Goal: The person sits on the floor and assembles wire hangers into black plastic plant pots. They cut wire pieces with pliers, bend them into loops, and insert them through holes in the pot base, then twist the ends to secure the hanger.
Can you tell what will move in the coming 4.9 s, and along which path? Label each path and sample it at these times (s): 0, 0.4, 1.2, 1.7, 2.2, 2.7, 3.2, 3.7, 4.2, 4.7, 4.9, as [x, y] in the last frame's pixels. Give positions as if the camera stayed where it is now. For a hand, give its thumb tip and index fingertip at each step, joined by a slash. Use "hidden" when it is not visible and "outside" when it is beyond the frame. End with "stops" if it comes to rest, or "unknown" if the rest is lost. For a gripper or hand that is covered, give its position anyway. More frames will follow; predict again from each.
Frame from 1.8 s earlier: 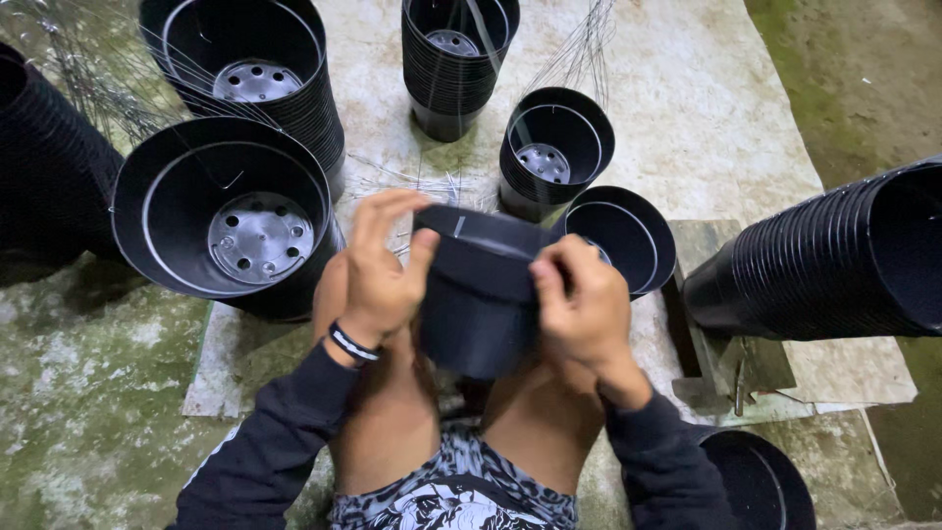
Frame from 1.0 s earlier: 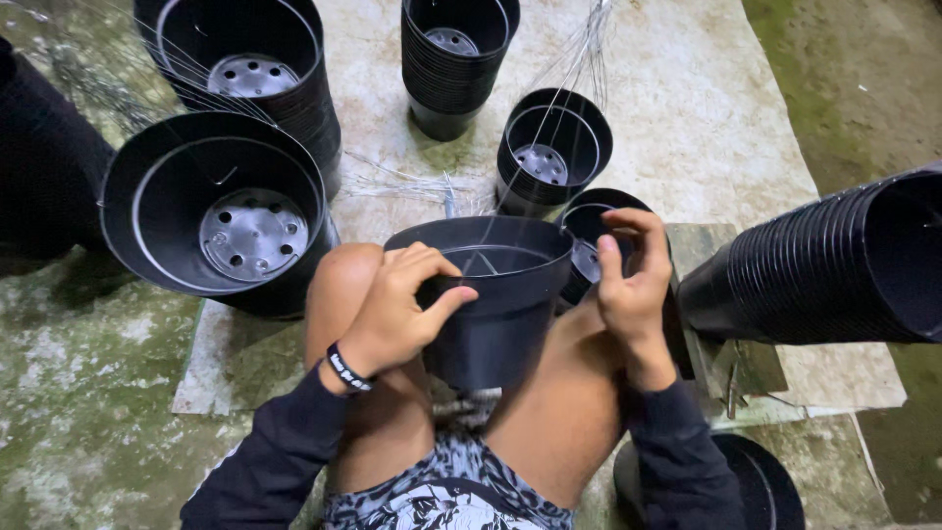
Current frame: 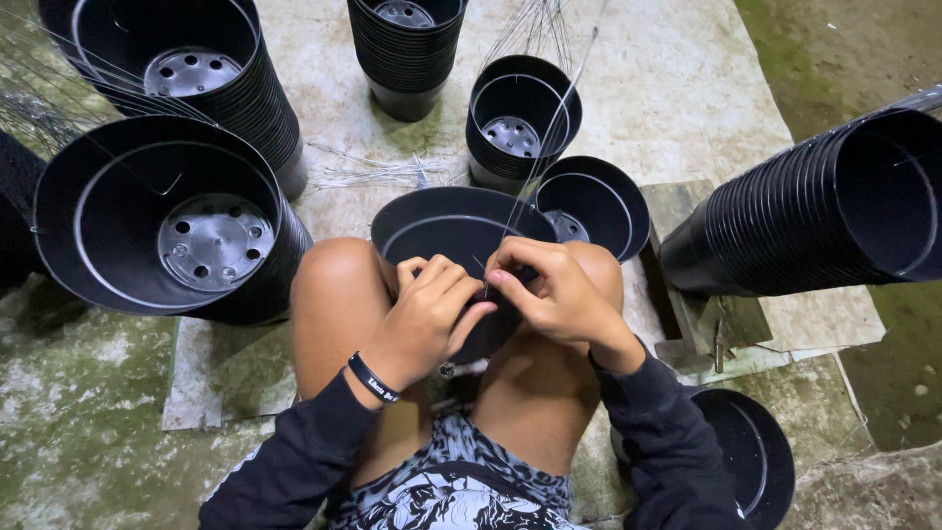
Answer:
black plastic plant pot: [462, 265] [460, 262] [461, 264] [460, 263] [460, 262] [463, 267] [456, 264] [455, 258] [456, 258] [477, 334] [504, 351]
multi-strand wire hanger: [545, 155] [542, 152] [530, 147] [519, 155] [510, 157] [517, 153] [515, 157] [515, 155] [521, 158] [551, 161] [569, 171]
left hand: [488, 308]/[480, 290] [483, 290]/[480, 287] [469, 294]/[477, 285] [487, 280]/[479, 282] [487, 279]/[482, 285] [483, 293]/[477, 294] [484, 285]/[478, 290] [487, 288]/[478, 296] [482, 292]/[478, 297] [408, 332]/[416, 269] [413, 367]/[395, 322]
right hand: [491, 278]/[498, 277] [493, 271]/[497, 273] [486, 259]/[491, 263] [478, 310]/[499, 279] [505, 293]/[502, 285] [494, 295]/[492, 295] [498, 287]/[495, 286] [484, 303]/[490, 292] [488, 301]/[492, 302] [576, 292]/[577, 297] [615, 295]/[608, 302]

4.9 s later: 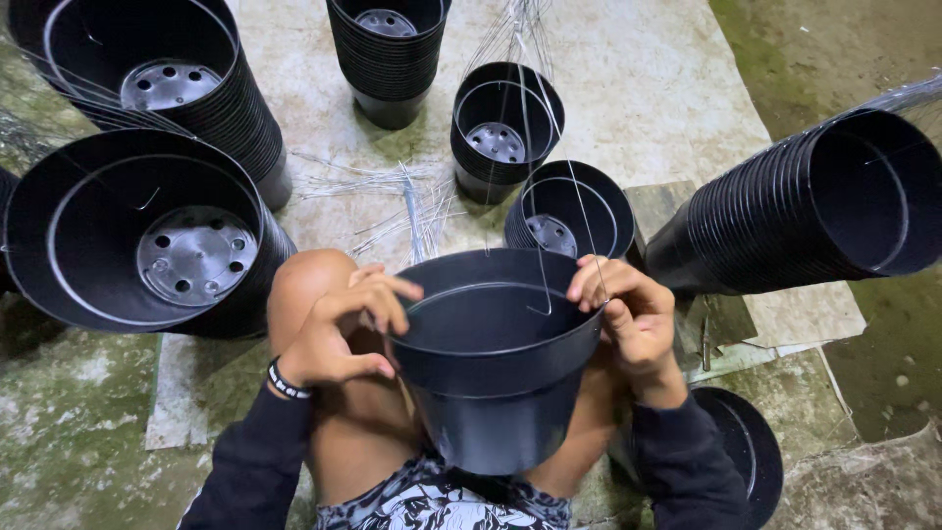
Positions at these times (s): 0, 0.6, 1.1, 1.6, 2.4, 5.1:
black plastic plant pot: [493, 358] [498, 302] [469, 332] [467, 324] [583, 128] [512, 131]
multi-strand wire hanger: [552, 177] [516, 167] [483, 198] [489, 171] hidden hidden
left hand: [402, 376]/[383, 332] [513, 368]/[506, 351] [478, 150]/[482, 143] [505, 85]/[500, 114] unknown
right hand: [602, 298]/[595, 305] [507, 389]/[489, 329] [489, 428]/[492, 401] [455, 422]/[447, 389] [572, 229]/[555, 207] [497, 142]/[498, 79]

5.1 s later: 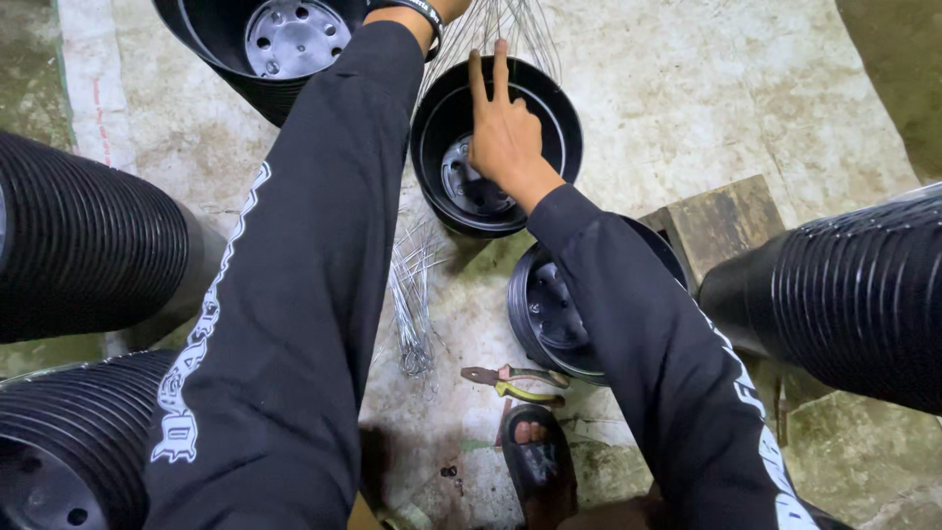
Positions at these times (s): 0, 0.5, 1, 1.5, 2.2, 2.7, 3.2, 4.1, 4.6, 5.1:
thin metal wire piece: hidden hidden hidden hidden hidden hidden [385, 346] [486, 397] [506, 333] [502, 345]
right hand: [487, 140]/[476, 56] [480, 140]/[473, 47] [512, 218]/[502, 202] [592, 489]/[589, 485] outside [516, 524]/[512, 519] [493, 520]/[491, 512] [502, 416]/[499, 403] [519, 336]/[513, 328] [542, 358]/[531, 344]

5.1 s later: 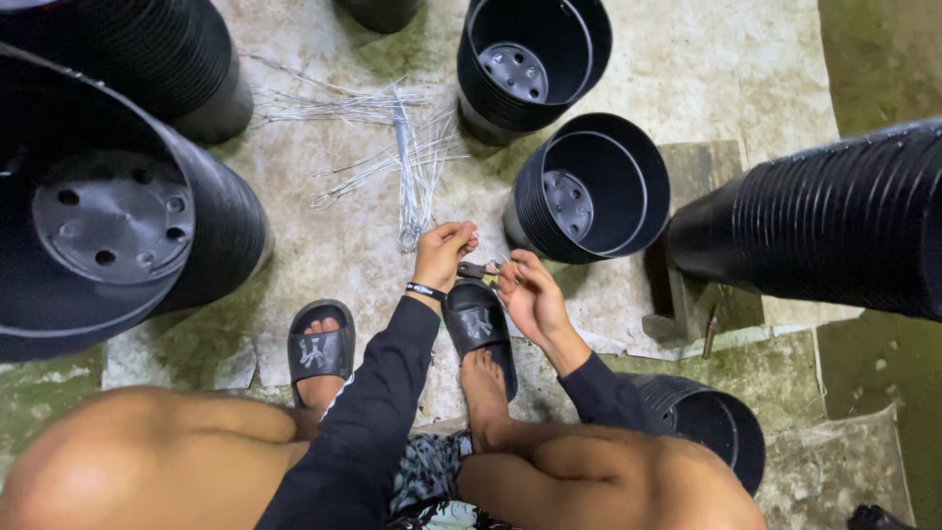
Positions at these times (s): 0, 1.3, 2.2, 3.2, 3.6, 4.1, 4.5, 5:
thin metal wire piece: [486, 256] [478, 266] [474, 271] [451, 264] [451, 259] [449, 217] [473, 161] [438, 243]
left hand: [468, 228]/[473, 230] [409, 193]/[409, 195] [407, 187]/[406, 185] [396, 182]/[397, 180] [403, 179]/[403, 176] [418, 154]/[420, 155] [465, 162]/[463, 166] [438, 241]/[440, 244]
right hand: [523, 267]/[515, 255] [555, 312]/[555, 320] [525, 354]/[531, 340] [504, 371]/[493, 348] [503, 368]/[489, 345] [503, 353]/[491, 326] [503, 278]/[492, 255] [493, 287]/[499, 257]

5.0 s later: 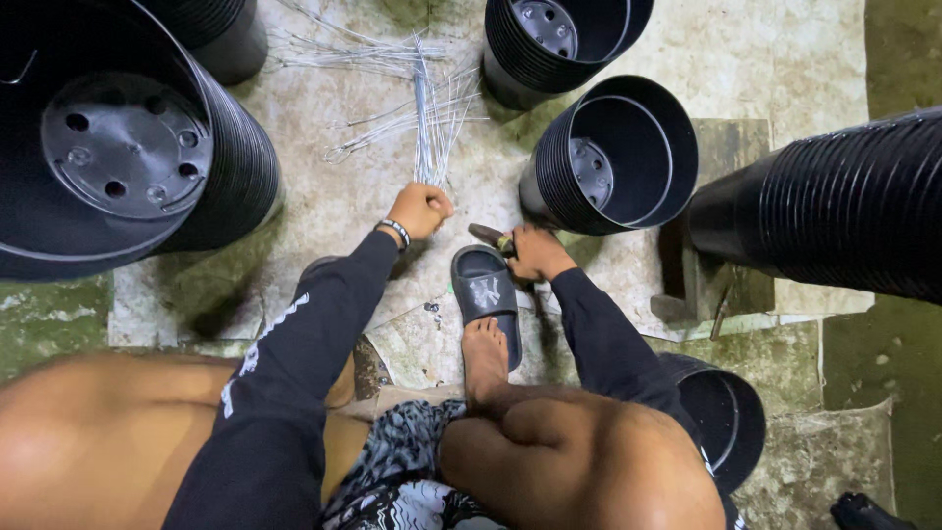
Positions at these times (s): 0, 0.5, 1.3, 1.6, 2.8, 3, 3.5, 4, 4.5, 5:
thin metal wire piece: [449, 209] [456, 228] [457, 224] [458, 223] [460, 226] [458, 225] [459, 229] [457, 222] [454, 223] [464, 216]
yellow-handled pliers: [503, 243] [500, 245] [483, 244] [481, 243] [478, 247] [477, 246] [479, 249] [475, 242] [479, 231] [502, 240]
left hand: [449, 207]/[451, 211] [451, 225]/[454, 226] [455, 224]/[456, 226] [456, 222]/[458, 225] [452, 222]/[458, 227] [450, 222]/[457, 227] [458, 228]/[459, 227] [453, 220]/[454, 221] [455, 217]/[452, 219] [466, 212]/[464, 213]
right hand: [502, 258]/[510, 228] [492, 256]/[478, 246] [485, 269]/[473, 247] [479, 263]/[470, 248] [459, 268]/[468, 263] [455, 270]/[466, 266] [455, 264]/[468, 265] [456, 258]/[465, 259] [473, 244]/[486, 234] [498, 247]/[514, 226]

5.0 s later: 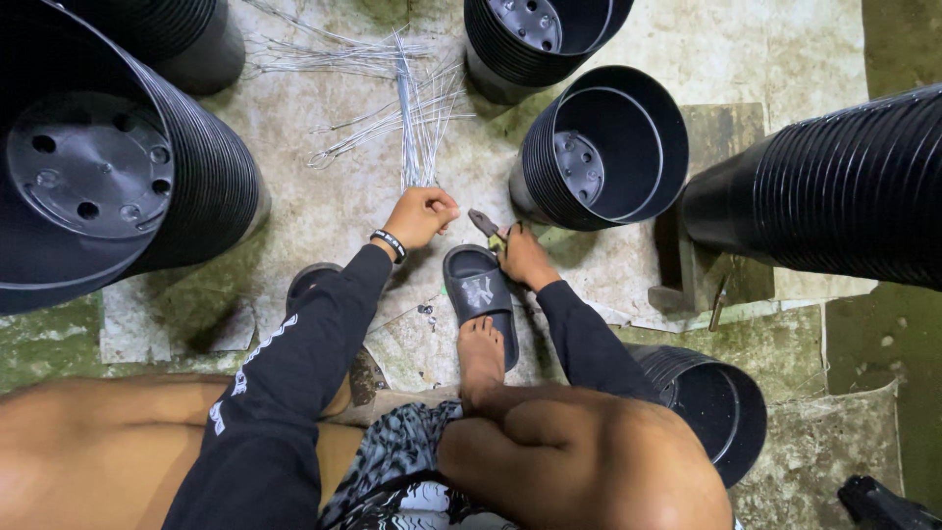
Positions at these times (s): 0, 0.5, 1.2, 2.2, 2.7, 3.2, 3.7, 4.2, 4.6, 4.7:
thin metal wire piece: [456, 215] [470, 222] [469, 233] [463, 251] [469, 259] [464, 255] [459, 249] [453, 244] [448, 236] [448, 233]
yellow-handled pliers: [496, 237] [513, 250] stops
left hand: [458, 211]/[456, 211] [469, 227]/[465, 226] [457, 235]/[457, 235] [447, 248]/[454, 253] [453, 250]/[460, 257] [450, 251]/[457, 256] [445, 245]/[452, 250] [448, 244]/[448, 247] [437, 239]/[432, 240] [436, 237]/[434, 239]
right hand: [492, 244]/[508, 222] [474, 225]/[477, 225] [479, 235]/[477, 235] [467, 253]/[467, 263] [470, 255]/[471, 275] [465, 258]/[469, 272] [461, 254]/[466, 264] [450, 249]/[457, 247] [458, 230]/[464, 230] [455, 227]/[462, 228]

